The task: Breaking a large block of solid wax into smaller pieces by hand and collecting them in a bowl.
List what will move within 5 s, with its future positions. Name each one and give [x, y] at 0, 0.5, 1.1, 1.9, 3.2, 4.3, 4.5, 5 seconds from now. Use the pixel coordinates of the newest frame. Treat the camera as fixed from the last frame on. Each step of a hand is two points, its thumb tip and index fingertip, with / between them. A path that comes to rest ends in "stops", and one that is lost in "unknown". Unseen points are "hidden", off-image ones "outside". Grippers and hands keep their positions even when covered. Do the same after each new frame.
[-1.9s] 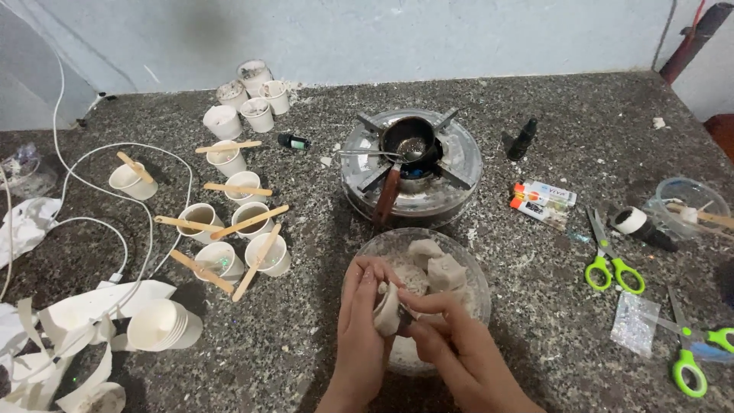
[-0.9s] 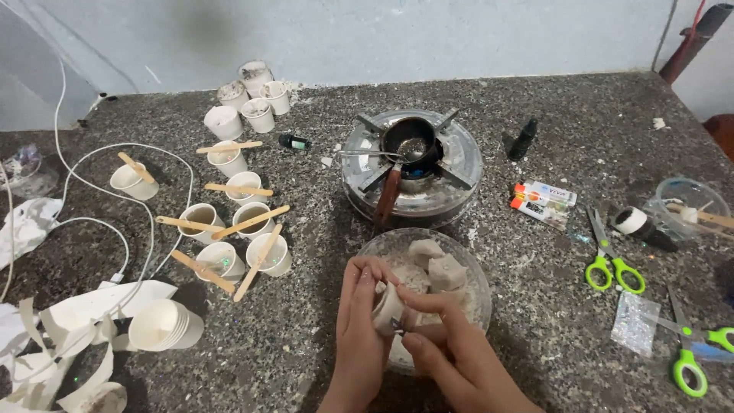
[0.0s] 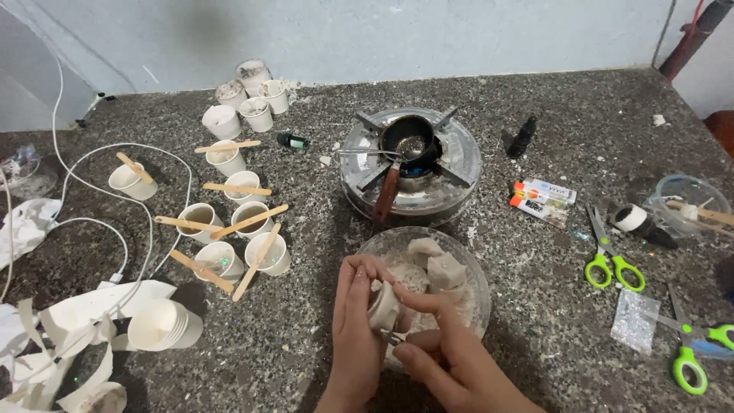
round off-white wax piece: [384, 309] [382, 310] [384, 311] [377, 285] [383, 304] stops
small metal blade: [391, 337] [393, 339] [395, 334] [425, 288] [398, 311] [404, 306] [415, 305] [399, 313]
left hand: [366, 266]/[377, 281] [368, 267]/[375, 282] [371, 269]/[377, 284] [358, 259]/[371, 263] [364, 284]/[374, 275] [373, 290]/[381, 280] [365, 287]/[374, 280] [364, 290]/[371, 279]
right hand: [402, 345]/[389, 295] [403, 343]/[388, 299] [406, 338]/[391, 312] [423, 320]/[417, 291] [415, 322]/[407, 318] [418, 317]/[410, 315] [424, 314]/[422, 315] [415, 322]/[409, 320]

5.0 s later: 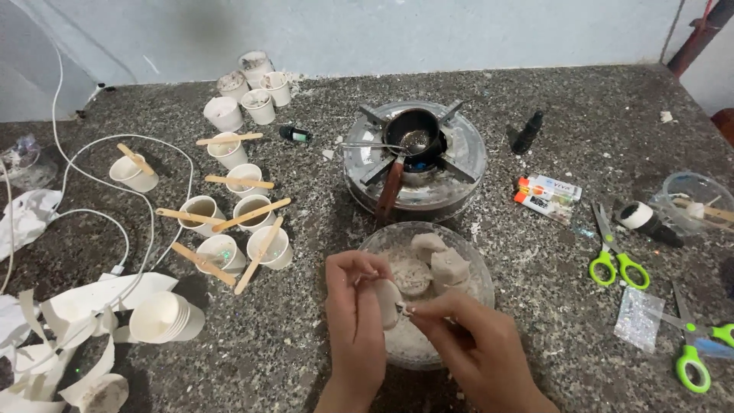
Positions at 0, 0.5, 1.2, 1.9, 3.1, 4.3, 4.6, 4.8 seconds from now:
small metal blade: [404, 310] [416, 295] [400, 318] [392, 323] [391, 325] [401, 313] [406, 306] [417, 296]
left hand: [369, 286]/[376, 275] [378, 283]/[386, 281] [363, 286]/[368, 280] [356, 283]/[359, 278] [355, 283]/[353, 281] [366, 284]/[362, 288] [375, 287]/[369, 286] [381, 290]/[377, 287]
right hand: [420, 319]/[414, 317] [428, 309]/[424, 306] [419, 324]/[415, 327] [411, 331]/[407, 329] [410, 331]/[404, 329] [420, 321]/[416, 319] [422, 314]/[416, 313] [431, 310]/[421, 302]

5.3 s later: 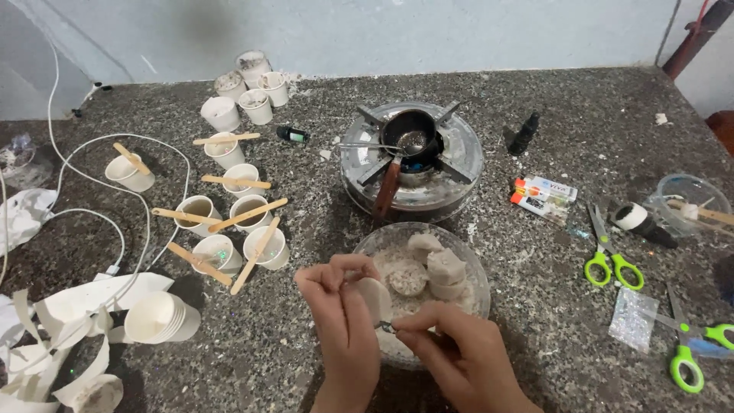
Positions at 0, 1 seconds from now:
small metal blade: [387, 327] [401, 308]
left hand: [349, 288]/[340, 293] [366, 289]/[356, 294]
right hand: [406, 330]/[398, 329] [418, 316]/[414, 312]

